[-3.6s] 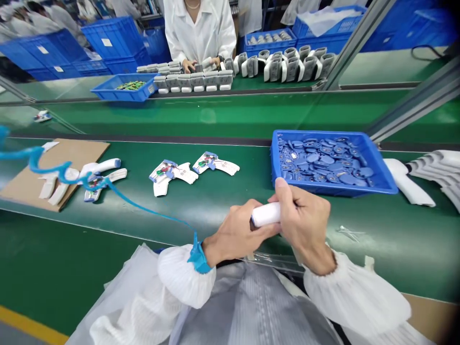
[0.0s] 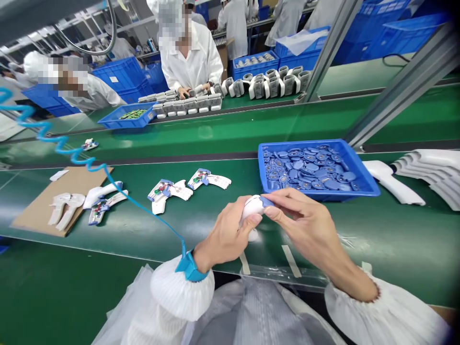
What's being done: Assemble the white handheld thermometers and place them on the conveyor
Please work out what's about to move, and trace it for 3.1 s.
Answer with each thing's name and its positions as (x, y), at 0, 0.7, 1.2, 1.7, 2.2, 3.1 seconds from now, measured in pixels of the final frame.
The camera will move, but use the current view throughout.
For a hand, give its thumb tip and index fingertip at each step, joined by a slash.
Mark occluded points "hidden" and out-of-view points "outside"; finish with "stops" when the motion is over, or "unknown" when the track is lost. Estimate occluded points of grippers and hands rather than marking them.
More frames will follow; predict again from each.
white handheld thermometer: (252, 211) (263, 222) (258, 236) (246, 237) (253, 237) (178, 136)
white thermometer body with circuit board: (208, 179) (208, 179) (208, 179) (208, 179) (208, 179) (225, 196)
left hand: (260, 213)/(259, 205) (266, 226)/(260, 220) (249, 204)/(241, 227) (234, 201)/(234, 223) (271, 233)/(251, 223) (221, 195)/(219, 190)
right hand: (264, 208)/(260, 201) (278, 224)/(274, 218) (262, 244)/(257, 236) (245, 241)/(247, 250) (261, 246)/(256, 237) (226, 190)/(226, 186)

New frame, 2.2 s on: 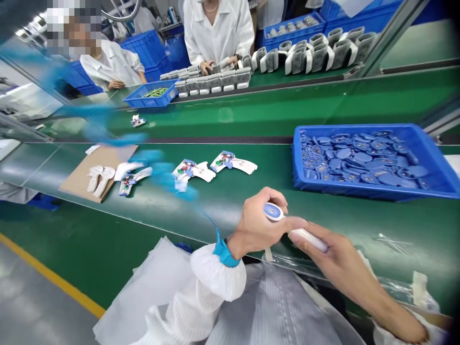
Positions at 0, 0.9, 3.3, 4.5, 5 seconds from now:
white handheld thermometer: (293, 226) (330, 100) stops
white thermometer body with circuit board: (232, 162) (250, 181) (297, 220) (303, 218) (300, 215)
white thermometer cover shell: (454, 165) hidden (365, 242) hidden hidden
left hand: (312, 224)/(284, 211) (250, 179)/(246, 174) (305, 201)/(305, 216) (309, 233)/(301, 215) (302, 224)/(284, 216)
right hand: (292, 236)/(283, 226) (256, 174)/(254, 171) (372, 256)/(370, 245) (324, 183)/(315, 215) (318, 169)/(311, 188)

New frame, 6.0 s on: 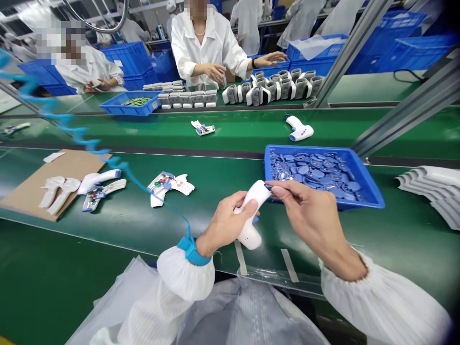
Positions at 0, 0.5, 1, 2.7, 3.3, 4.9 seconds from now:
white thermometer body with circuit board: (252, 213) (256, 225) (266, 211) (287, 133) stops
white thermometer body with circuit board: (203, 128) (203, 128) (203, 128) (247, 116) (282, 194) (275, 227)
white thermometer cover shell: (438, 175) (438, 175) (438, 175) (438, 175) (438, 175) (316, 220)
small blue oval cap: (269, 186) (270, 196) hidden hidden hidden hidden
left hand: (257, 201)/(256, 201) (261, 211)/(261, 213) (257, 215)/(258, 208) (206, 134)/(201, 143) (265, 210)/(265, 204) (254, 199)/(267, 224)
right hand: (276, 188)/(269, 185) (274, 200)/(268, 194) (273, 206)/(265, 201) (244, 122)/(249, 122) (290, 201)/(281, 199) (309, 232)/(316, 220)

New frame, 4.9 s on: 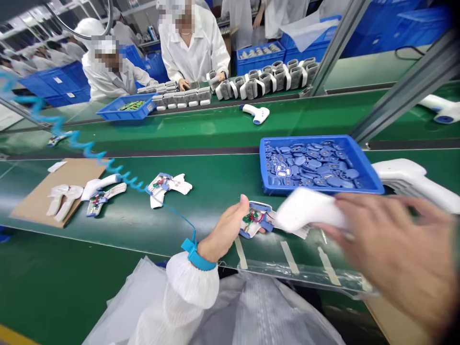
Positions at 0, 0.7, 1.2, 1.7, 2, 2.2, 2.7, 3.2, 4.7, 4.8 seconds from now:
white thermometer body with circuit board: (260, 219) (275, 227) (253, 229) (246, 231) (253, 227) (257, 226) (247, 219) (248, 220) (254, 207) (256, 205)
white thermometer cover shell: (313, 211) (275, 221) hidden hidden hidden hidden hidden hidden hidden hidden
left hand: (249, 194)/(264, 218) (259, 228)/(257, 206) (269, 236)/(266, 225) unknown
right hand: (304, 223)/(312, 211) (273, 233)/(267, 225) (251, 199)/(264, 220) (257, 191)/(269, 219) (256, 194)/(264, 221) (276, 184)/(272, 209) (276, 175)/(275, 188) (289, 163)/(288, 167) (276, 200)/(274, 195) (279, 199)/(276, 192)

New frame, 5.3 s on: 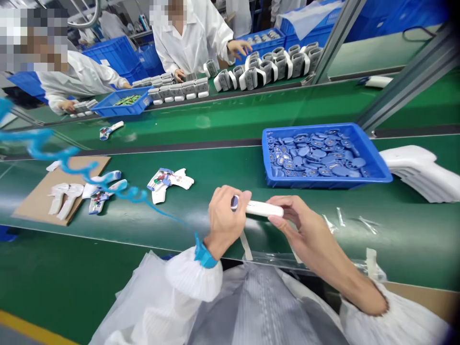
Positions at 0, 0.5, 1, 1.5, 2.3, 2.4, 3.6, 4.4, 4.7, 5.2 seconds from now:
white thermometer body with circuit board: (257, 207) (232, 210) (224, 211) (219, 205) (213, 122) stops
white thermometer body with circuit board: (168, 178) (168, 178) (168, 178) (168, 178) (170, 178) (174, 179) (296, 214) (284, 211) (276, 219) (269, 214)
white thermometer cover shell: (420, 162) (420, 162) (420, 162) (420, 162) (420, 162) (420, 162) (420, 162) (366, 183) (279, 211) hidden
left hand: (249, 191)/(245, 200) (221, 183)/(221, 201) (227, 171)/(223, 192) (243, 212)/(237, 184) (146, 131)/(141, 138) (164, 157)/(156, 157) (288, 209)/(284, 213) (265, 188)/(278, 211) (288, 216)/(276, 208) (274, 228)/(260, 211)
right hand: (267, 213)/(264, 206) (244, 202)/(242, 222) (229, 212)/(234, 217) (243, 212)/(241, 203) (183, 184)/(186, 177) (192, 181)/(193, 178) unknown

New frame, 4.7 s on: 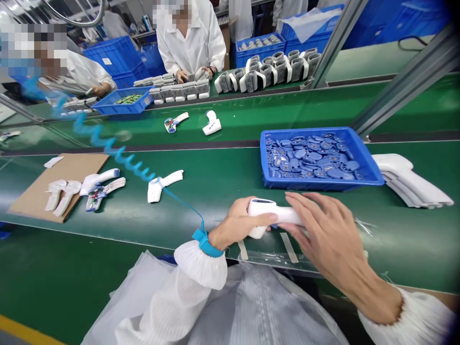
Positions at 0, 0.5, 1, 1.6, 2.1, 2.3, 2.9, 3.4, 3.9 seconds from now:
white thermometer body with circuit board: (272, 219) (264, 215) (256, 214) (234, 200) (222, 173) (227, 190) (255, 195) (258, 189) (258, 213)
small blue oval cap: hidden hidden hidden hidden hidden (287, 153) (273, 175) (275, 180) hidden
left hand: (284, 217)/(272, 210) (270, 229)/(257, 212) (269, 226)/(264, 215) (230, 211)/(226, 204) (228, 182)/(224, 179) (236, 181)/(235, 186) (264, 194)/(264, 191) (266, 193)/(269, 183) (245, 187)/(240, 206)
right hand: (283, 222)/(283, 204) (270, 222)/(263, 210) (261, 182)/(271, 214) (290, 156)/(287, 157) (282, 157)/(281, 160) (288, 156)/(290, 159) (279, 181)/(271, 171) (283, 185)/(265, 172) (257, 219)/(254, 218)

